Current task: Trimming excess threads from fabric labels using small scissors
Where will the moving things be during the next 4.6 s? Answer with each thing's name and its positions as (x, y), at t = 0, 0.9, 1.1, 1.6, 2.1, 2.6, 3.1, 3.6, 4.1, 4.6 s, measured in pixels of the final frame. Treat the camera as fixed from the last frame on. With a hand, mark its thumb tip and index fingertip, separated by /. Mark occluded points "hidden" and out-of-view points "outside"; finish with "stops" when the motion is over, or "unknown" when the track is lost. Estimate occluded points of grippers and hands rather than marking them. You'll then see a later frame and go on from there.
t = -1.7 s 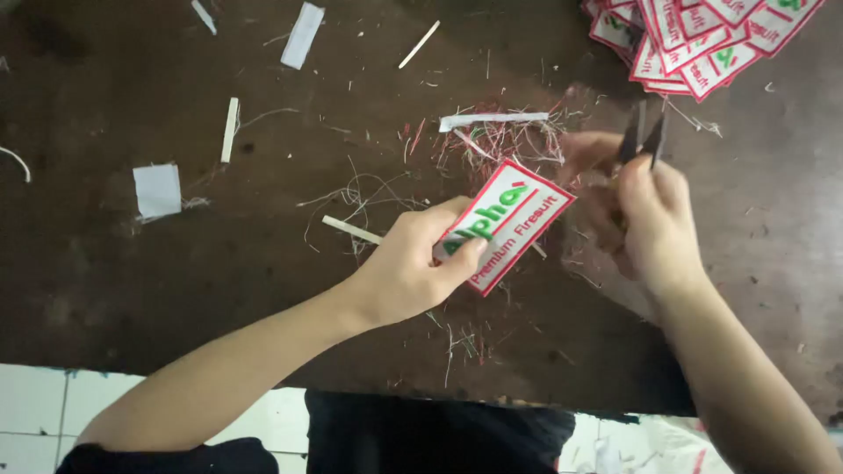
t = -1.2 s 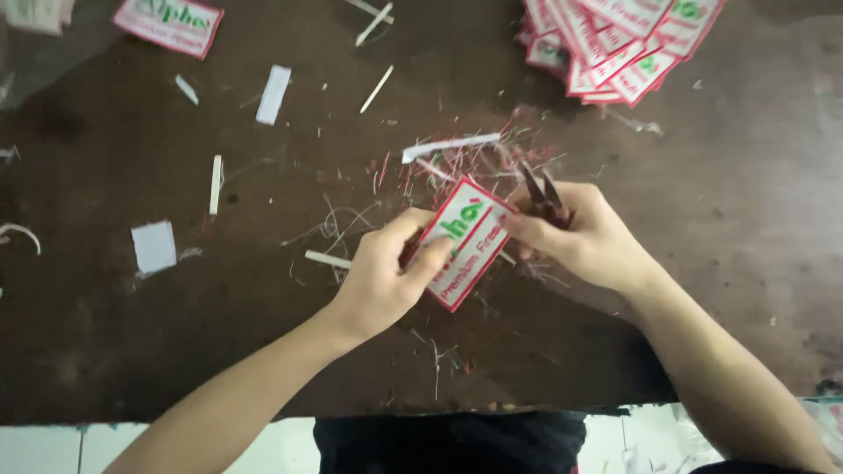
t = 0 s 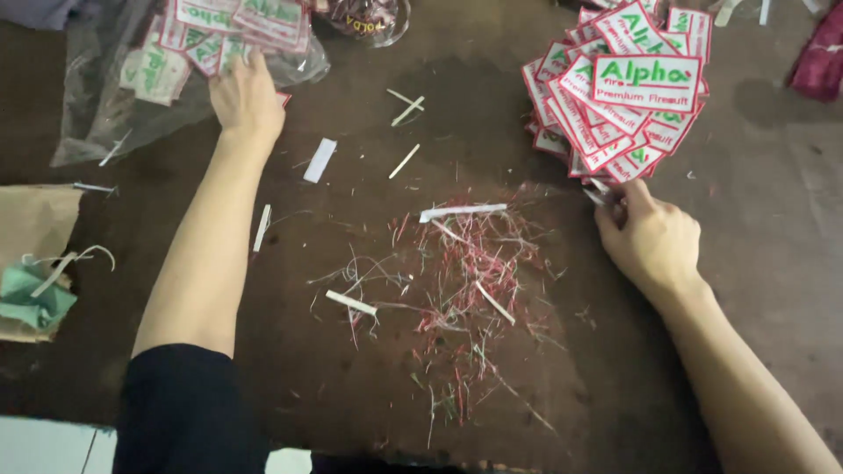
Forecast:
small thread snips: (606, 198) (613, 209) (616, 211) (617, 207) (620, 212) (608, 209) (604, 199) stops
red-bordered Alpha fabric label: (270, 16) (270, 16) (267, 17) (293, 55) (308, 82) (323, 114) (340, 162) (376, 198) (360, 186) (449, 244)
bunch of Alpha fabric labels: (211, 37) (215, 40) (211, 38) (230, 82) (242, 91) (262, 120) (279, 176) (259, 200) (291, 214) (291, 214)
clear plastic bag: (145, 79) (111, 41) (110, 41) (101, 112) stops
left hand: (274, 107)/(251, 48) outside (239, 2)/outside (270, 47)/(201, 17) (258, 17)/(228, 0) (281, 42)/(246, 23) (316, 99)/(300, 103) (370, 185)/(343, 172) (355, 169)/(330, 176) (407, 235)/(418, 246)

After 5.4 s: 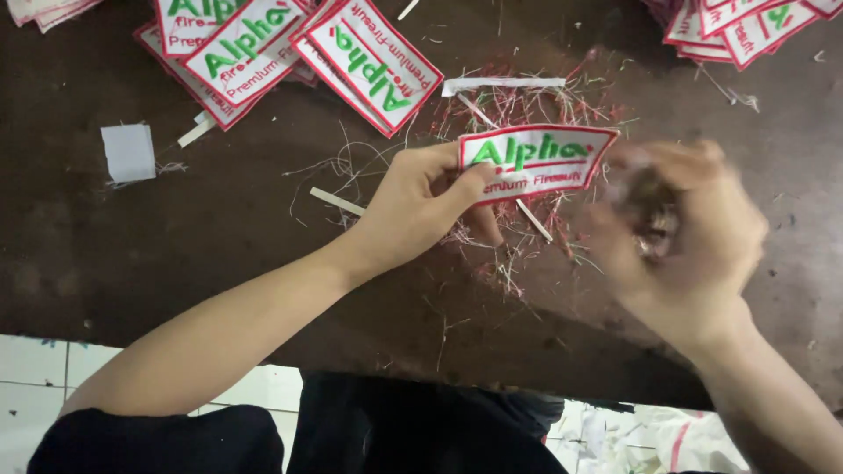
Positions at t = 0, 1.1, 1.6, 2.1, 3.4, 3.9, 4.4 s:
small thread snips: (651, 217) (572, 191) (585, 192) (582, 183) (565, 193) (556, 200) (550, 198)
red-bordered Alpha fabric label: (537, 162) (520, 178) (523, 177) (522, 182) (527, 160) (530, 166) (543, 154)
left hand: (495, 172)/(510, 183) (487, 176)/(513, 182) (486, 177)/(513, 177) (490, 185)/(526, 169) (478, 157)/(503, 175) (484, 164)/(504, 184) (485, 162)/(522, 149)
right hand: (591, 199)/(632, 160) (550, 200)/(586, 174) (561, 193)/(600, 176) (561, 191)/(603, 173) (546, 205)/(589, 188) (536, 213)/(579, 193) (529, 211)/(579, 195)

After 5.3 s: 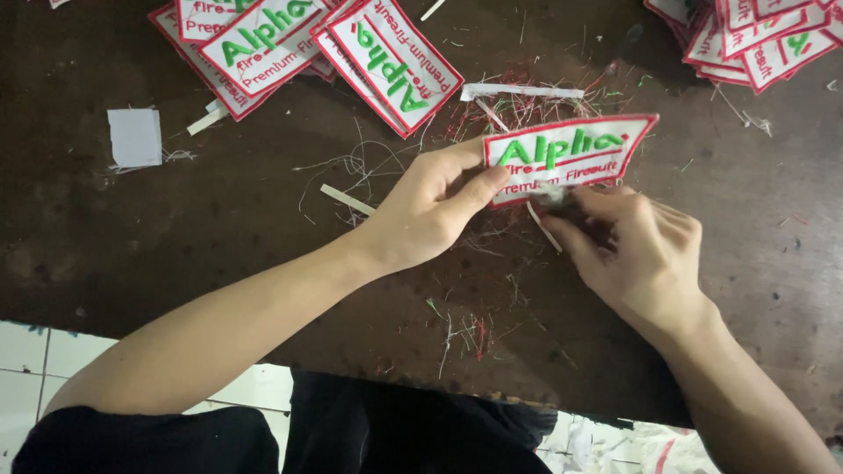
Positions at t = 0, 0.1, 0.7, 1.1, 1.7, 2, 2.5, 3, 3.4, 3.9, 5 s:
small thread snips: (569, 207) (534, 240) (558, 205) (527, 238) (568, 208) (555, 213) (592, 222) (593, 239) (573, 222) (559, 288) (566, 212)
red-bordered Alpha fabric label: (564, 158) (564, 160) (566, 164) (571, 179) (578, 184) (578, 189) (569, 197) (572, 199) (554, 212) (557, 199) (554, 222)
left hand: (510, 173)/(542, 152) (509, 173)/(543, 153) (503, 176)/(544, 167) (508, 177)/(543, 187) (512, 193)/(531, 174) (518, 191)/(516, 191) (520, 194)/(521, 191) (531, 221)/(534, 209) (537, 234)/(534, 223) (517, 191)/(506, 191) (528, 210)/(529, 204)
right hand: (542, 224)/(581, 206) (516, 259)/(541, 229) (539, 219)/(582, 203) (516, 253)/(556, 225) (545, 222)/(592, 199) (542, 224)/(584, 218) (547, 239)/(599, 192) (545, 207)/(558, 207) (559, 221)/(564, 219) (553, 283)/(541, 287) (550, 219)/(579, 208)

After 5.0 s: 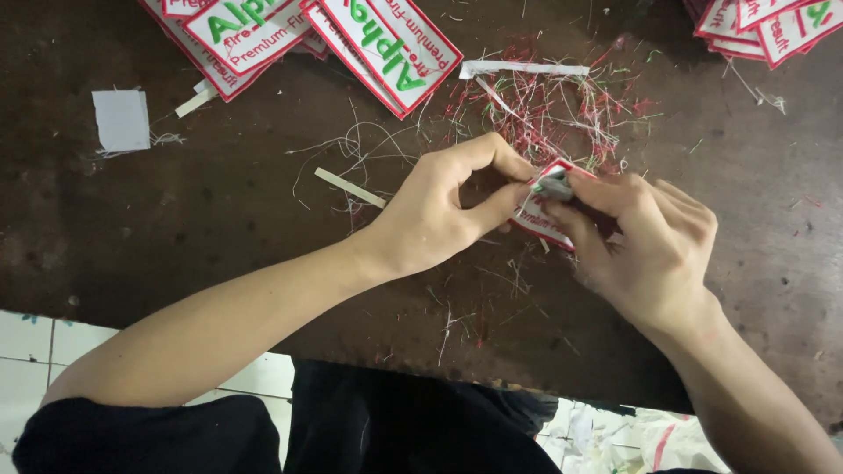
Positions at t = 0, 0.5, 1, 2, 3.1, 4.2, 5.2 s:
small thread snips: (569, 195) (568, 185) (564, 185) (578, 181) (547, 195) (531, 214) (576, 181)
red-bordered Alpha fabric label: (556, 204) (571, 140) (575, 140) (570, 130) (560, 162) (568, 156) (556, 146)
left hand: (529, 192)/(530, 186) (506, 159)/(509, 145) (511, 164)/(516, 164) (498, 149)/(508, 149) (510, 157)/(516, 160) (506, 152)/(495, 151) (508, 159)/(519, 132)
right hand: (552, 202)/(582, 190) (546, 202)/(594, 161) (541, 208)/(594, 164) (561, 199)/(605, 162) (532, 214)/(570, 194) (523, 223)/(551, 198) (554, 194)/(600, 164)

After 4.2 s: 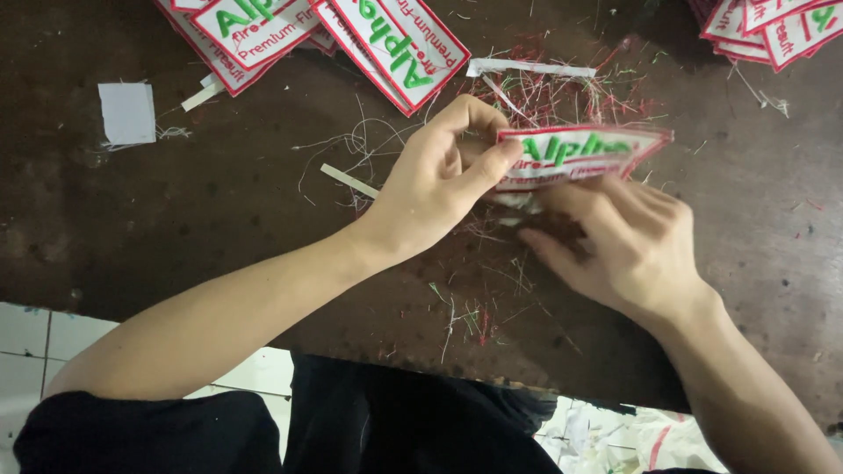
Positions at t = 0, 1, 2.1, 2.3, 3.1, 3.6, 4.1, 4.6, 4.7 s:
small thread snips: (537, 213) (582, 181) (561, 178) (560, 176) (570, 168) (564, 179) (575, 181) (566, 175) (583, 176)
red-bordered Alpha fabric label: (577, 155) (566, 145) (558, 155) (558, 148) (563, 138) (570, 145) (566, 138) (567, 154) (569, 153)
left hand: (516, 150)/(504, 149) (517, 157)/(528, 131) (518, 155)/(522, 197) (521, 160)/(544, 164) (517, 156)/(543, 144) (521, 162)/(548, 156) (517, 156)/(547, 143) (528, 182)/(560, 157) (523, 185)/(561, 156)
right hand: (529, 222)/(558, 197) (560, 194)/(607, 164) (576, 202)/(583, 170) (564, 202)/(589, 164) (574, 194)/(602, 157) (556, 196)/(589, 179) (556, 196)/(600, 175) (568, 197)/(597, 179) (589, 193)/(599, 179)

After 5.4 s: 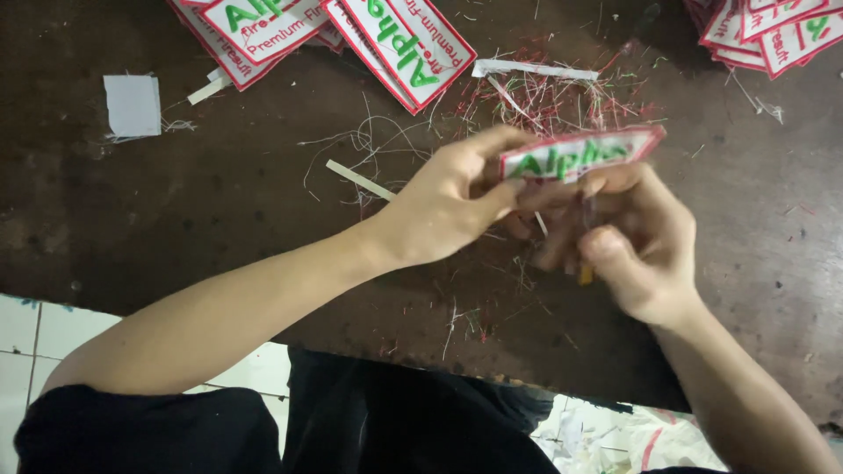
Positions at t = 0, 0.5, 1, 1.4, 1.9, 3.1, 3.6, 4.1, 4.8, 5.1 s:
small thread snips: (587, 224) (662, 154) (609, 168) (610, 166) (601, 168) (618, 155) (600, 159) (600, 171) (582, 181) (577, 192)
red-bordered Alpha fabric label: (580, 157) (569, 162) (565, 161) (566, 165) (568, 166) (516, 165) (519, 170) (520, 125) (509, 107) (511, 105)
left hand: (524, 193)/(551, 158) (518, 188)/(561, 161) (523, 188)/(573, 132) (531, 191)/(571, 137) (521, 195)/(570, 142) (506, 149)/(547, 126) (510, 149)/(537, 211) (532, 179)/(561, 173) (516, 152)/(550, 152) (516, 146)/(548, 160)
right hand: (599, 228)/(603, 192) (646, 165)/(693, 136) (585, 177)/(641, 147) (583, 181)/(634, 152) (582, 183)/(625, 168) (589, 164)/(635, 134) (581, 176)/(612, 142) (575, 185)/(607, 160) (567, 201)/(590, 182) (555, 213)/(586, 184)

